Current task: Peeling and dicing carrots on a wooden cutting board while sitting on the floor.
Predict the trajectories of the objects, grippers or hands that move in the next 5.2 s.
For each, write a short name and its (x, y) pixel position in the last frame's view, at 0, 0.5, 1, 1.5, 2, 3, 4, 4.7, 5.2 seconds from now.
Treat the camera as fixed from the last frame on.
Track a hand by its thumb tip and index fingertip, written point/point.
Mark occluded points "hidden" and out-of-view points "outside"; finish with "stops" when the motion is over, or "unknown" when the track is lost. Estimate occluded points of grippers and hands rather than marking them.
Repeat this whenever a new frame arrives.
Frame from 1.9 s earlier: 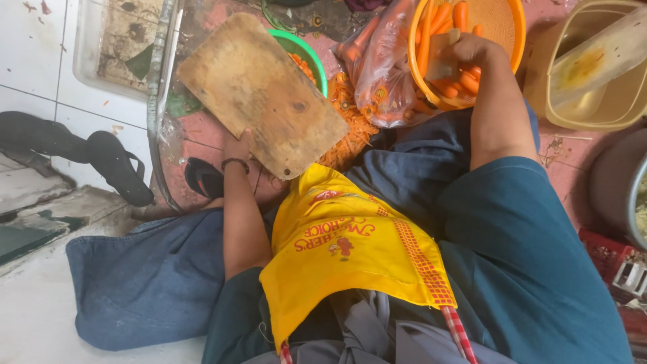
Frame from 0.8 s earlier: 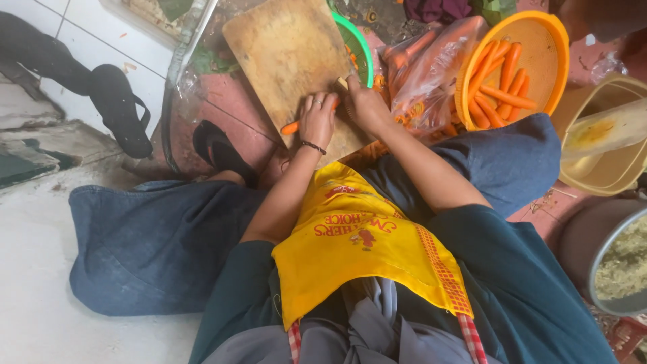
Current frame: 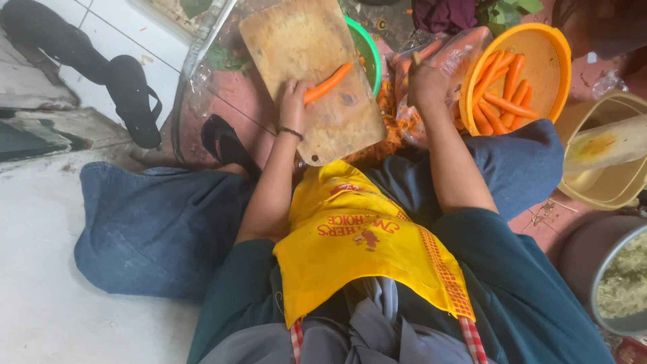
crinkle cutter with wooden handle: (414, 73) (326, 93) (334, 92) (325, 92) (325, 91) (321, 93) (343, 73) (328, 92) (317, 93)
peeled carrot: (327, 85) (331, 92) (323, 98) (325, 101) (317, 96) (321, 102) (325, 98) (310, 103) (308, 100)
left hand: (312, 102)/(313, 86) (317, 108)/(318, 93) (321, 97)/(313, 81) (321, 97)/(317, 86) (322, 94)/(318, 83) (316, 99)/(314, 92) (309, 100)/(318, 85) (306, 111)/(306, 98) (310, 107)/(312, 94)
right hand: (415, 97)/(415, 70) (335, 97)/(331, 83) (338, 100)/(341, 87) (331, 93)/(335, 81) (325, 98)/(333, 82) (320, 96)/(327, 82) (345, 75)/(353, 64) (332, 97)/(336, 87) (324, 96)/(324, 84)

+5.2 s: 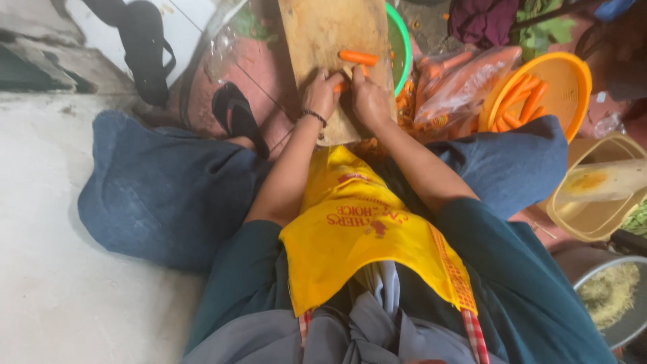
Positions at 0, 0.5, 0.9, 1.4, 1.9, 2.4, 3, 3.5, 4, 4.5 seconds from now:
crinkle cutter with wooden handle: (349, 82) (349, 84) (347, 80) (342, 78) (404, 67) (388, 63) (361, 73) (348, 71) (353, 80) (354, 75)
peeled carrot: (337, 88) (341, 88) (340, 87) (368, 70) (368, 78) (358, 63) (349, 91) (348, 86) (375, 63) (375, 63)
left hand: (336, 95)/(342, 82) (338, 91)/(342, 82) (338, 88)/(339, 83) (336, 87)/(337, 84) (367, 70)/(369, 68) (346, 54)/(357, 55) (342, 82)/(343, 69) (342, 79)/(341, 74) (342, 81)/(344, 77) (342, 73)/(343, 73)
right hand: (355, 87)/(357, 74) (355, 89)/(359, 74) (353, 87)/(357, 81) (349, 85)/(351, 77) (404, 70)/(417, 58) (390, 69)/(403, 58) (362, 76)/(372, 68) (353, 80)/(358, 69) (350, 81)/(361, 74) (359, 79)/(365, 71)

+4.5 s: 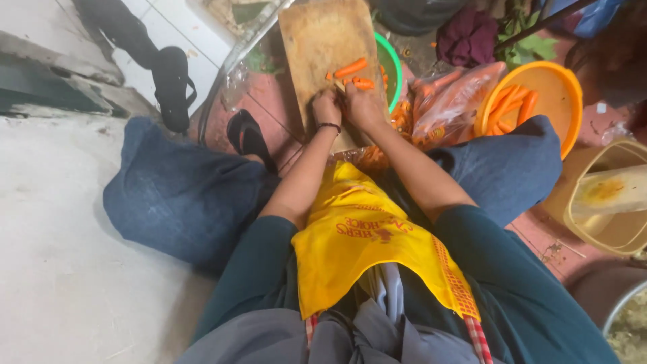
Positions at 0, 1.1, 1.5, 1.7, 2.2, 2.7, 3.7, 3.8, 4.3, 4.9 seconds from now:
peeled carrot: (362, 83) (333, 105) (332, 104) (334, 104) (333, 100) (356, 77) (334, 104) (348, 72) (334, 76) (340, 99)
left hand: (335, 98)/(335, 98) (328, 113)/(331, 98) (330, 111)/(336, 96) (330, 111)/(336, 96) (331, 101)/(334, 92) (332, 100)/(334, 92) (330, 97)/(331, 95) (326, 83)/(330, 76) (322, 79)/(327, 70) (340, 102)/(334, 97)
right hand: (347, 98)/(352, 90) (361, 100)/(365, 95) (349, 95)/(352, 86) (350, 96)/(353, 89) (348, 96)/(349, 88) (347, 99)/(349, 89) (349, 100)/(353, 92) (354, 102)/(360, 93) (358, 100)/(362, 93) (350, 89)/(360, 85)

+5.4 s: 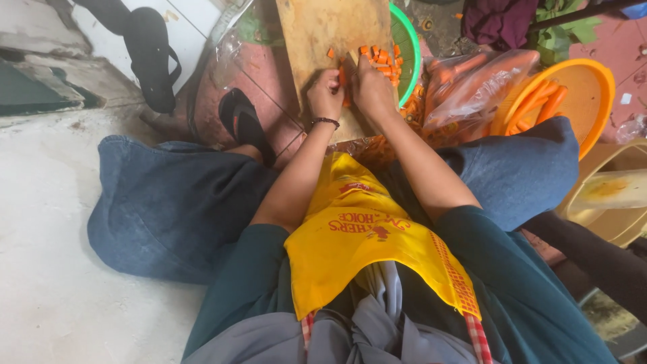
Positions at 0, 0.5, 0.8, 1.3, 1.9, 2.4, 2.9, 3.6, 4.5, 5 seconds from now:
crinkle cutter with wooden handle: (352, 71) (347, 75) (351, 76) (340, 80) (369, 79) (348, 88) (350, 85) (360, 82) (360, 80) (357, 75)
peeled carrot: (343, 81) (341, 78) (335, 79) (335, 91) (341, 88) (332, 92) (334, 87) (346, 88) stops
left hand: (341, 86)/(336, 73) (340, 81)/(337, 70) (336, 88)/(331, 68) (333, 87)/(332, 83) (342, 93)/(329, 73) (335, 92)/(326, 80) (340, 94)/(329, 90) (340, 85)/(336, 83) (351, 94)/(339, 83) (340, 94)/(338, 78)
right hand: (353, 78)/(363, 67) (348, 82)/(358, 68) (354, 80)/(361, 70) (341, 85)/(349, 76) (370, 81)/(379, 68) (353, 93)/(359, 86) (349, 92)/(359, 83) (363, 84)/(370, 77) (363, 88)/(372, 80) (357, 84)/(365, 76)

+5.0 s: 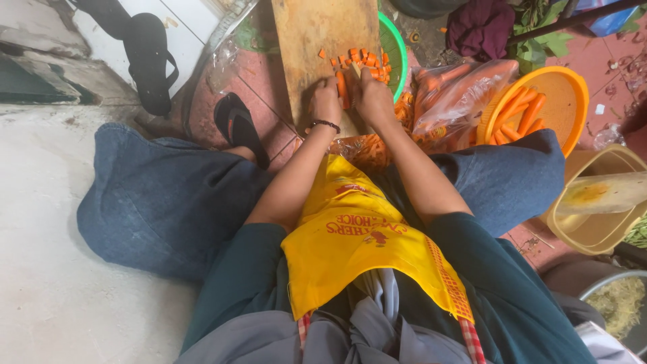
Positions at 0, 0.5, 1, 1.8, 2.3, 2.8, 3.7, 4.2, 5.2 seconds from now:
crinkle cutter with wooden handle: (355, 78) (345, 73) (357, 77) (360, 86) (351, 79) (352, 77) (348, 74) (348, 75) (341, 86)
peeled carrot: (342, 87) (342, 91) (339, 85) (339, 99) (338, 97) (337, 94) (344, 94) (345, 89) (335, 99)
left hand: (337, 97)/(336, 82) (340, 98)/(343, 85) (341, 96)/(342, 79) (332, 115)/(332, 90) (329, 111)/(334, 89) (329, 105)/(336, 88) (340, 85)/(333, 78) (338, 88)/(344, 79) (331, 104)/(333, 95)
right hand: (354, 87)/(362, 79) (351, 81)/(357, 74) (356, 84)/(366, 76) (362, 92)/(369, 88) (355, 84)/(360, 78) (357, 83)/(363, 77) (353, 84)/(356, 74) (354, 86)/(358, 75) (341, 95)/(349, 88)

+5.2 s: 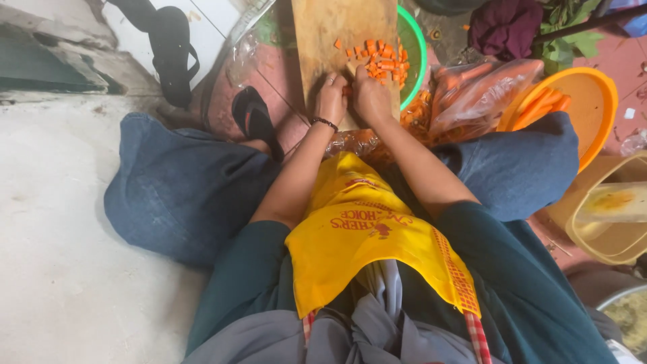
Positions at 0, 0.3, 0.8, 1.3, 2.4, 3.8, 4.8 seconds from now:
wooden cutting board: (347, 42) (347, 42) (347, 42) (347, 42) (347, 42) (347, 42) (355, 24)
crinkle cutter with wooden handle: (353, 78) (346, 80) (351, 76) (346, 90) (389, 73) (352, 90) (414, 64)
peeled carrot: (347, 91) (344, 94) (345, 93) (367, 68) (367, 68) (367, 68) hidden
left hand: (342, 96)/(345, 87) (340, 95)/(341, 87) (339, 95)/(340, 87) (331, 87)/(337, 78) (346, 95)/(351, 86) (343, 90)/(343, 87) (351, 49)/(333, 36)
right hand: (353, 87)/(361, 80) (348, 86)/(356, 78) (354, 81)/(362, 74) (352, 95)/(360, 92) (389, 76)/(402, 69) (356, 96)/(363, 89) (416, 71)/(426, 63)

